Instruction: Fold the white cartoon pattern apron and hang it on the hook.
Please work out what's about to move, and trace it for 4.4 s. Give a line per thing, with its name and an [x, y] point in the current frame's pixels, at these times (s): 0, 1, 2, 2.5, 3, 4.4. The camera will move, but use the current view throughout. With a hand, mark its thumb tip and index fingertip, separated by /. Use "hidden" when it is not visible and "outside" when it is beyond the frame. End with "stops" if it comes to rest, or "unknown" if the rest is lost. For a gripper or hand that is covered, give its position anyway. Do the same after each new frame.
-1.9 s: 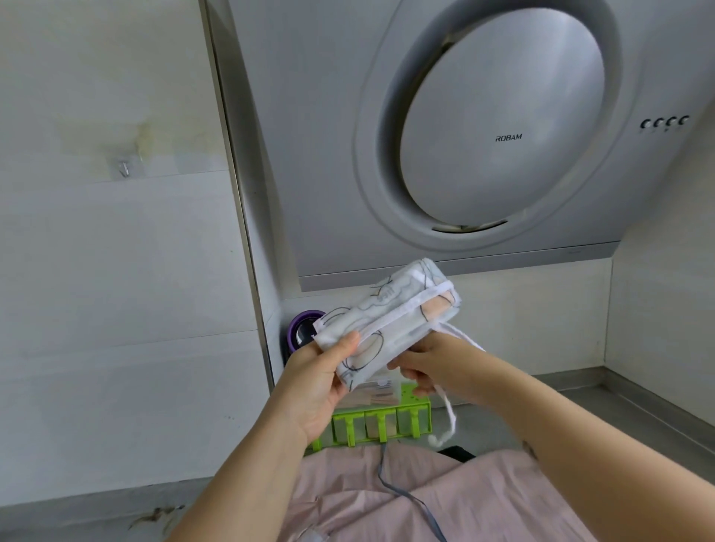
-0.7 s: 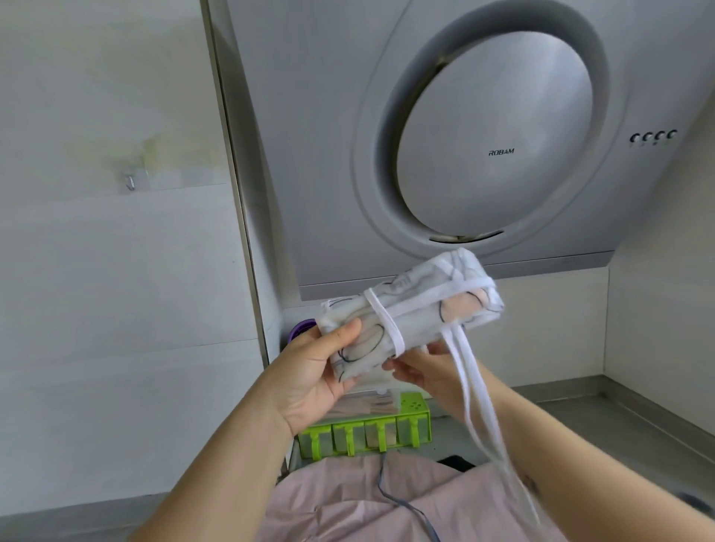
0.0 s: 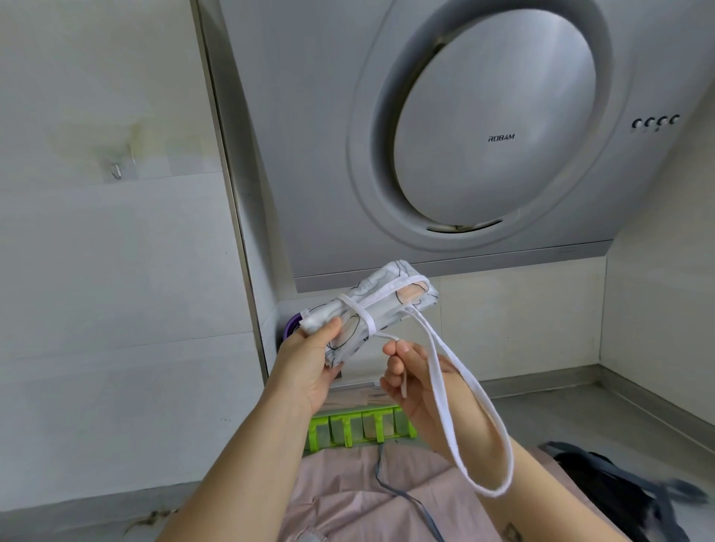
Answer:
white cartoon pattern apron: [371, 311] [373, 322] [393, 364] [361, 302] [366, 306] [380, 302]
left hand: [343, 318]/[343, 312] [352, 332]/[345, 336] [344, 373]/[355, 346] [336, 318]/[347, 310] [343, 315]/[344, 304] [374, 319]/[364, 303]
right hand: [395, 345]/[381, 352] [379, 344]/[383, 357] [406, 321]/[393, 312] [360, 340]/[357, 341] [377, 340]/[371, 326] [394, 301]/[392, 305]

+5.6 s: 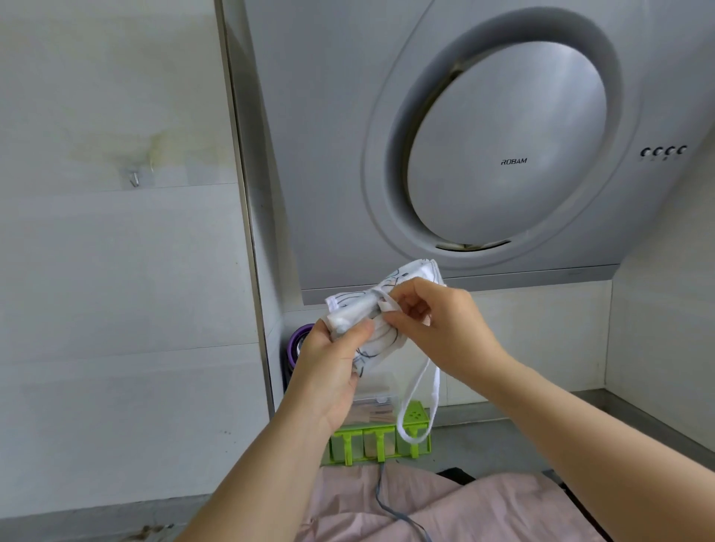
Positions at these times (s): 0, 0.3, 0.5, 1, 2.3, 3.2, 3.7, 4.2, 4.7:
white cartoon pattern apron: [380, 310] [385, 302] [389, 303] [389, 306] [510, 326] [238, 273] [123, 260] [143, 297] [131, 295]
left hand: [372, 324]/[366, 305] [373, 315]/[376, 300] [371, 318]/[376, 304] [360, 312]/[371, 297] [505, 261]/[491, 269] [194, 255]/[211, 246] [78, 259]/[75, 246] [90, 283]/[89, 267] [81, 267]/[88, 255]
right hand: [384, 312]/[385, 304] [392, 321]/[386, 318] [387, 342]/[381, 341] [415, 304]/[443, 304] [513, 308]/[550, 324] [366, 172]/[364, 154] [192, 152]/[199, 167] [163, 151]/[161, 140] [54, 122]/[45, 123]

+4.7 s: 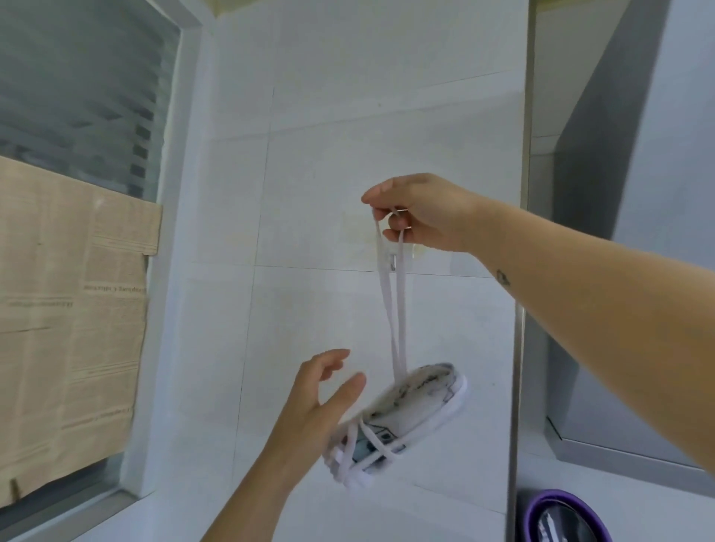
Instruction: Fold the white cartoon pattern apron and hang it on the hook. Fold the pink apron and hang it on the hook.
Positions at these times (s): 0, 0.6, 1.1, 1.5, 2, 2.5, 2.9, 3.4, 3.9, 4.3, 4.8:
white cartoon pattern apron: [398, 421] [405, 422] [447, 462] [399, 402] [390, 414] [389, 438] [375, 441] [372, 431] [373, 443] [373, 453] [373, 453]
left hand: [357, 373]/[355, 352] [399, 464]/[398, 416] [418, 448]/[411, 449] [369, 369]/[360, 354] [358, 378]/[359, 367] [360, 395]/[361, 381] [348, 412]/[328, 394] [352, 426]/[335, 381] [344, 439]/[328, 394] outside unknown
right hand: [370, 205]/[364, 206] [391, 237]/[380, 227] [346, 262]/[327, 264] [402, 223]/[387, 226] [395, 246]/[386, 253] [399, 284]/[390, 277] [389, 437]/[379, 408] [404, 500]/[392, 434] [408, 463]/[390, 408] outside unknown

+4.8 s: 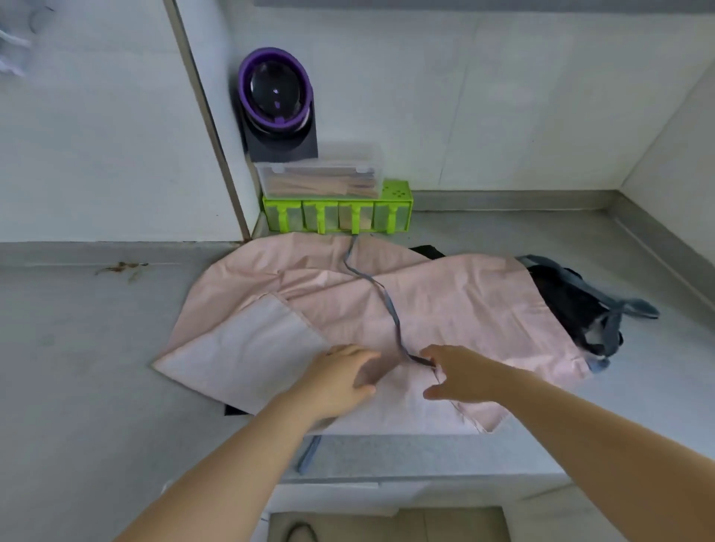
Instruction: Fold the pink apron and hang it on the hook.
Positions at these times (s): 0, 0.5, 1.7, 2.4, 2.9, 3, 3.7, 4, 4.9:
pink apron: [374, 330] [365, 336] [400, 382] [363, 384] [368, 378] [371, 376] [376, 383] [379, 358] [375, 189]
black apron: [570, 307] [570, 307] [289, 303] [174, 376] [218, 321] stops
left hand: [377, 383]/[380, 345] [419, 435]/[407, 432] [365, 353]/[358, 322] [326, 349]/[321, 321] [362, 349]/[352, 307] [350, 328]/[343, 299] [313, 297]/[311, 304] [308, 222]/[302, 235] outside
right hand: [423, 394]/[420, 354] [470, 463]/[467, 460] [471, 412]/[484, 357] [493, 362]/[495, 363] [477, 307]/[469, 286] [442, 346]/[444, 313] [484, 337]/[480, 336] [528, 262]/[518, 262] outside

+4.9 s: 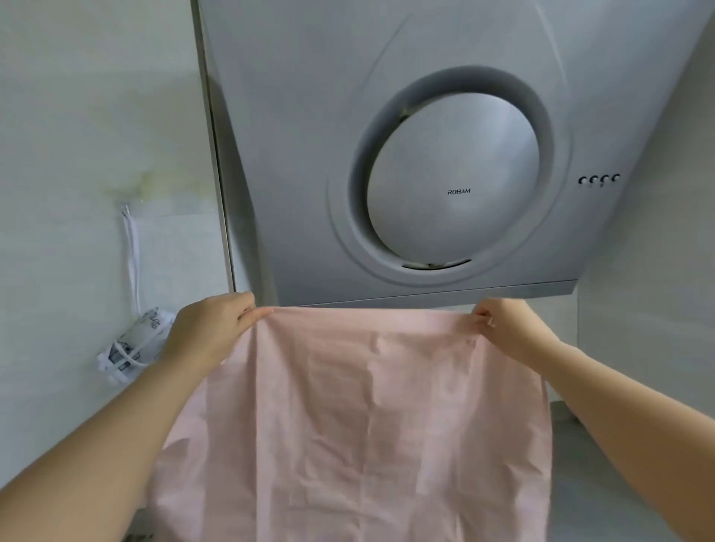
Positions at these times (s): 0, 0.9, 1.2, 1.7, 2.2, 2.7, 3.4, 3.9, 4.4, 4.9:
pink apron: [369, 425] [366, 453] [364, 460] [424, 453] [415, 434] [412, 458] [344, 437] [347, 447] [337, 454] [298, 444]
left hand: [266, 305]/[229, 320] [318, 329]/[288, 345] [321, 340]/[301, 357] [343, 384]/[352, 397] [286, 316]/[288, 335] [380, 368]/[368, 368] [295, 321]/[282, 326] [257, 346]/[248, 357] [308, 319]/[300, 329] [319, 292]/[309, 304]
right hand: [483, 317]/[479, 323] [422, 393]/[410, 373] [386, 374]/[383, 391] [427, 359]/[417, 373] [441, 351]/[460, 367] [398, 373]/[408, 388] [474, 378]/[471, 387] [478, 377]/[475, 381] [412, 403]/[405, 364] [314, 401]/[350, 328]

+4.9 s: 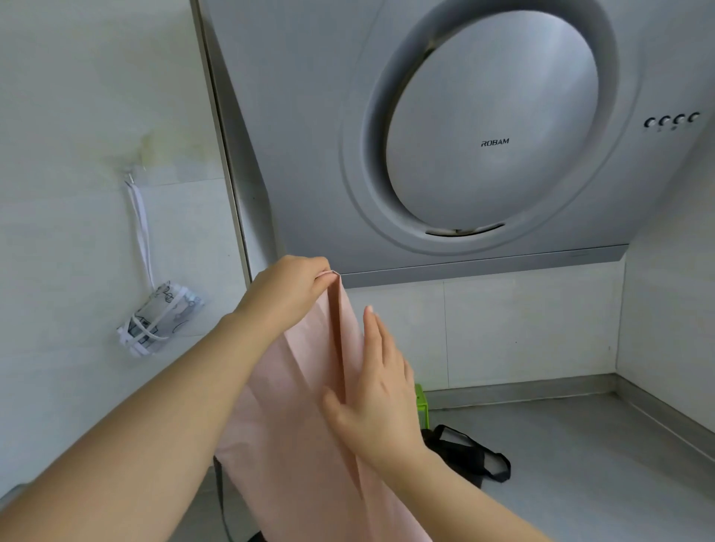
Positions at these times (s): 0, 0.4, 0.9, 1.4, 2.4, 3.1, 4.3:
pink apron: [313, 430] [357, 419] [378, 370] [388, 387] [352, 454] [359, 453] [373, 390]
left hand: [332, 266]/[322, 279] [325, 252]/[312, 270] [309, 270]/[262, 273] [239, 244]/[239, 252] [190, 355]/[203, 356] [184, 366]/[200, 370] [226, 273]/[228, 285]
right hand: [328, 386]/[368, 305] [433, 355]/[419, 351] [504, 237]/[482, 237] [505, 255]/[527, 276] [500, 353]/[501, 356] [502, 357]/[497, 359] [488, 314]/[494, 296]

